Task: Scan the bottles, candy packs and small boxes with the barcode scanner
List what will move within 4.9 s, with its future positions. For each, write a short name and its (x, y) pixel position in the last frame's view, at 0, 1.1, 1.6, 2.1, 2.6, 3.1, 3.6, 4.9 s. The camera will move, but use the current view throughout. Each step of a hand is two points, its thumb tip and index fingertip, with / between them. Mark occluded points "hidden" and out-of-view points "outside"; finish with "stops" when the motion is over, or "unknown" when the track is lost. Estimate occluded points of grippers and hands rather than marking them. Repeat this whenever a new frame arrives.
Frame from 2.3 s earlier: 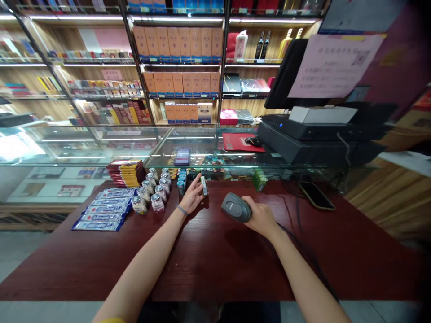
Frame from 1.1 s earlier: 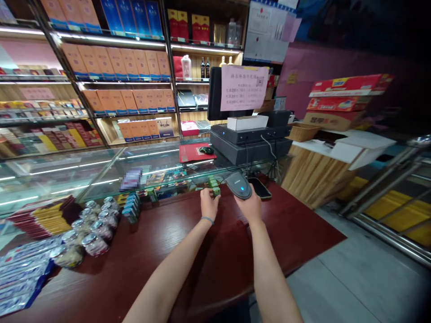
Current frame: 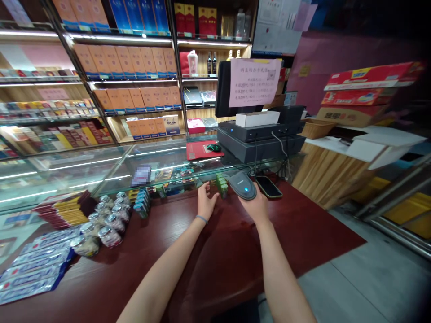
gray handheld barcode scanner: (242, 186) (202, 212) (202, 212) (196, 219) (191, 228) (202, 209) (236, 188) (249, 185)
small green box: (161, 190) (162, 192) (163, 190) (167, 203) (167, 202) (172, 205) (211, 192) (227, 192)
left hand: (217, 194)/(209, 183) (167, 194)/(156, 186) (165, 192)/(158, 186) (164, 204)/(164, 195) (163, 205)/(163, 195) (171, 206)/(164, 197) (214, 196)/(207, 190) (229, 196)/(226, 189)
right hand: (240, 193)/(245, 188) (208, 217)/(204, 209) (208, 217)/(205, 209) (203, 224)/(198, 212) (200, 233)/(194, 224) (209, 216)/(206, 206) (234, 196)/(239, 189) (246, 192)/(250, 186)

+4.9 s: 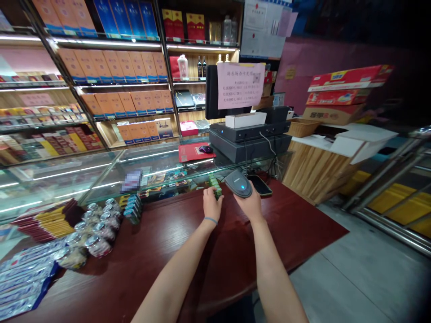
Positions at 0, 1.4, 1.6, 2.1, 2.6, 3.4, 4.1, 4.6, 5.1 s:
gray handheld barcode scanner: (238, 185) (159, 219) (159, 226) (166, 230) (164, 240) (198, 208) (229, 200) (229, 200) (226, 198)
small blue box: (131, 216) (130, 218) (131, 219) (136, 220) (137, 220) (161, 201) (202, 184) (202, 182) hidden
left hand: (221, 197)/(218, 190) (136, 222)/(126, 209) (136, 222)/(128, 212) (132, 220)/(132, 209) (134, 218)/(134, 208) (164, 202)/(157, 198) (205, 185)/(199, 183) (204, 182)/(200, 181) (197, 188)/(188, 181)
right hand: (236, 191)/(240, 185) (160, 227)/(161, 220) (163, 232)/(160, 226) (174, 236)/(168, 226) (174, 244)/(168, 236) (202, 215)/(201, 207) (232, 208)/(232, 199) (233, 207)/(232, 198) (227, 206)/(229, 199)

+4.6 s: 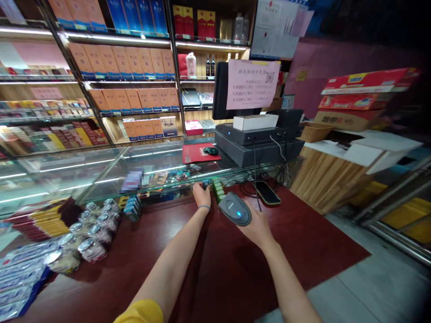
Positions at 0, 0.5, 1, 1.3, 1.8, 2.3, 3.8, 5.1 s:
gray handheld barcode scanner: (235, 209) (232, 207) (201, 212) (176, 220) (168, 234) (163, 250) (233, 212) (214, 207)
small blue box: (131, 213) (131, 213) (131, 213) (131, 213) (129, 218) (136, 223) (201, 190) hidden
left hand: (208, 186)/(203, 184) (200, 193)/(191, 184) (137, 217)/(127, 208) (134, 220)/(122, 206) (132, 220)/(129, 211) (133, 220)/(136, 208) (205, 191)/(198, 190) (166, 201)/(158, 193)
right hand: (238, 217)/(238, 207) (232, 216)/(235, 208) (203, 221)/(205, 213) (178, 229)/(179, 219) (175, 240)/(171, 230) (172, 255)/(167, 244) (237, 221)/(237, 211) (214, 217)/(217, 207)

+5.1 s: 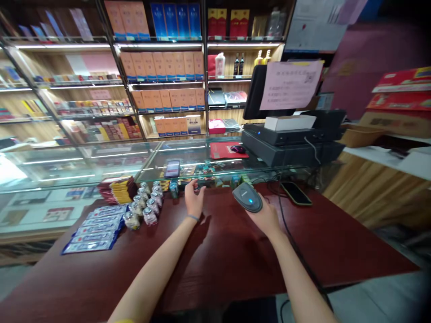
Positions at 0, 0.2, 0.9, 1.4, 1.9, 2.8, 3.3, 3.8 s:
gray handheld barcode scanner: (247, 197) (233, 197) (209, 201) (207, 208) (207, 214) (271, 181) (278, 182) (276, 183)
small blue box: (174, 190) (174, 191) (174, 194) (180, 198) (180, 198) (227, 186) (237, 184) (237, 185)
left hand: (203, 187)/(197, 180) (184, 191)/(177, 184) (177, 196)/(176, 187) (177, 194)/(178, 188) (177, 194)/(178, 187) (229, 187)/(224, 182) (238, 186)/(234, 183) (237, 187)/(234, 185)
right hand: (247, 205)/(250, 198) (233, 204)/(235, 197) (212, 208)/(212, 200) (214, 215)/(211, 205) (214, 221)/(210, 211) (263, 186)/(267, 194) (269, 187)/(272, 195) (267, 187)/(271, 194)

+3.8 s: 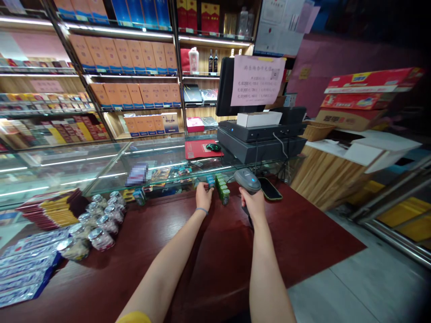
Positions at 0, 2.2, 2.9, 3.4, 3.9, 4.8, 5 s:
gray handheld barcode scanner: (247, 182) (191, 203) (173, 228) (192, 203) (234, 180) (249, 181) (249, 181)
small blue box: (139, 197) (137, 201) (146, 207) (145, 207) (174, 196) (213, 188) (213, 188)
left hand: (212, 188)/(209, 186) (139, 204)/(137, 198) (142, 202)/(145, 196) (142, 204)/(145, 196) (174, 198)/(170, 191) (214, 191)/(210, 187) (213, 191)/(209, 188)
right hand: (239, 187)/(244, 194) (186, 214)/(190, 203) (183, 233)/(177, 224) (193, 212)/(194, 202) (227, 188)/(231, 191) (239, 186)/(244, 192) (239, 186)/(244, 193)

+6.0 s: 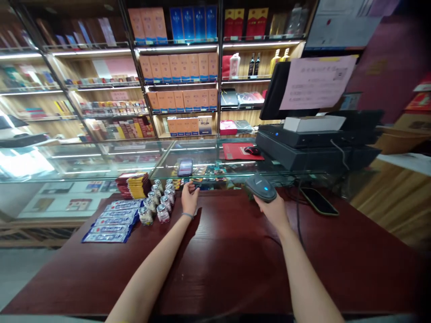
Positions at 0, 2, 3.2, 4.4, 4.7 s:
gray handheld barcode scanner: (261, 188) (217, 217) (288, 186) (296, 186) (286, 185)
small blue box: hidden (193, 196) (252, 193) (257, 195) (257, 197)
left hand: (199, 188)/(194, 183) (193, 195)/(193, 190) (256, 197)/(248, 193) (258, 204)/(251, 193) (241, 200)/(232, 185)
right hand: (252, 196)/(256, 193) (226, 224)/(221, 214) (280, 191)/(283, 190) (285, 190)/(288, 193) (275, 191)/(277, 199)

